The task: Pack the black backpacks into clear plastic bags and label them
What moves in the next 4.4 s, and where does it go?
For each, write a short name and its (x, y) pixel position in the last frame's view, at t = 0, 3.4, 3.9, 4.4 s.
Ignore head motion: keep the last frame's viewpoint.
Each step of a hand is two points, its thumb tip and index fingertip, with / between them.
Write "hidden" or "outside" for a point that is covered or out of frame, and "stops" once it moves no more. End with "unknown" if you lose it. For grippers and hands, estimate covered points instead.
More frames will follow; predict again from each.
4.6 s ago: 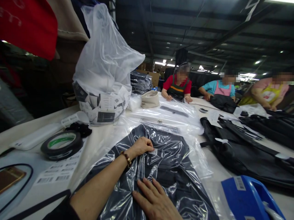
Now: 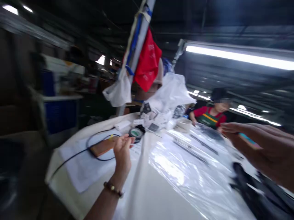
black backpack: (260, 197) (198, 171) (196, 191) (191, 200)
right hand: (229, 137)/(218, 128) (200, 189)/(194, 178) outside/(223, 213) outside

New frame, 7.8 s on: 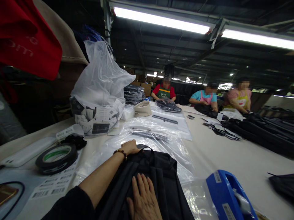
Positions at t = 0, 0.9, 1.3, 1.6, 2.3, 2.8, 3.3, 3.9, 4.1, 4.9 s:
black backpack: (140, 188) (141, 186) (138, 185) (138, 185) (138, 185) (138, 185) (138, 185) (137, 189) (135, 191) (137, 199)
paper hang tags: (140, 147) (130, 141) (135, 149) (133, 151) (129, 149) (130, 151) (143, 164) (150, 176) (144, 182) (139, 179)
left hand: (142, 151)/(136, 145) (133, 152)/(137, 148) (138, 163)/(141, 150) (130, 151)/(134, 150) (126, 149)/(126, 144) (128, 148)/(129, 144) (144, 178)/(149, 157) (134, 164)/(138, 153) (134, 157)/(137, 154) (138, 158)/(136, 159)
right hand: (126, 197)/(133, 178) (131, 194)/(134, 176) (149, 161)/(140, 152) (151, 157)/(146, 154) (151, 164)/(150, 162) (143, 163)/(146, 169) (150, 161)/(150, 166) (153, 177)/(156, 181) (148, 183)/(154, 180) (141, 183)/(149, 177)

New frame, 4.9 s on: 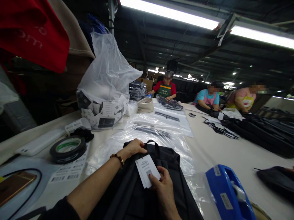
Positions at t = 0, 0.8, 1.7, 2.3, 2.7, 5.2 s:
black backpack: (142, 188) (140, 191) (141, 191) (145, 196) (147, 189) (139, 163)
paper hang tags: (147, 170) (154, 169) (146, 170) (143, 175) stops
left hand: (145, 152)/(142, 152) (142, 151)/(141, 152) (135, 163)/(132, 158) (133, 154)/(131, 156) (142, 140)/(139, 142) (147, 146)/(144, 150)
right hand: (149, 174)/(155, 169) (153, 183)/(146, 182) (142, 186)/(134, 187) (167, 182)/(161, 178) outside/(270, 217) unknown

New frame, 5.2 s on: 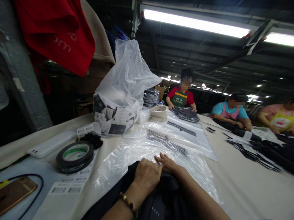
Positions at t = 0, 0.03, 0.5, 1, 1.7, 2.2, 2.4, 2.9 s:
black backpack: (154, 199) (154, 198) (162, 191) stops
clear plastic bag: hidden hidden (154, 155) (161, 153) (161, 153) (158, 152) (160, 157) (161, 164)
left hand: (161, 167)/(156, 170) (161, 167)/(156, 170) (158, 164)/(154, 167) (158, 156)/(153, 147) (150, 141)/(150, 144) (144, 141)/(145, 140) (125, 141)/(131, 143) (128, 138)/(127, 142)

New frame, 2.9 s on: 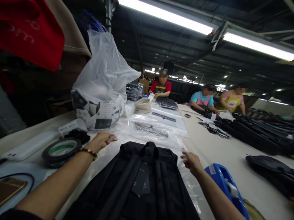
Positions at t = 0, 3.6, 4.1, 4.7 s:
black backpack: (140, 186) (140, 186) (140, 186) (136, 191)
clear plastic bag: (145, 144) (145, 177) (143, 181) (140, 201)
left hand: (115, 129)/(115, 132) (59, 213)/(67, 205) (67, 206)/(64, 215) outside
right hand: (182, 149)/(182, 154) outside outside/(198, 209) outside

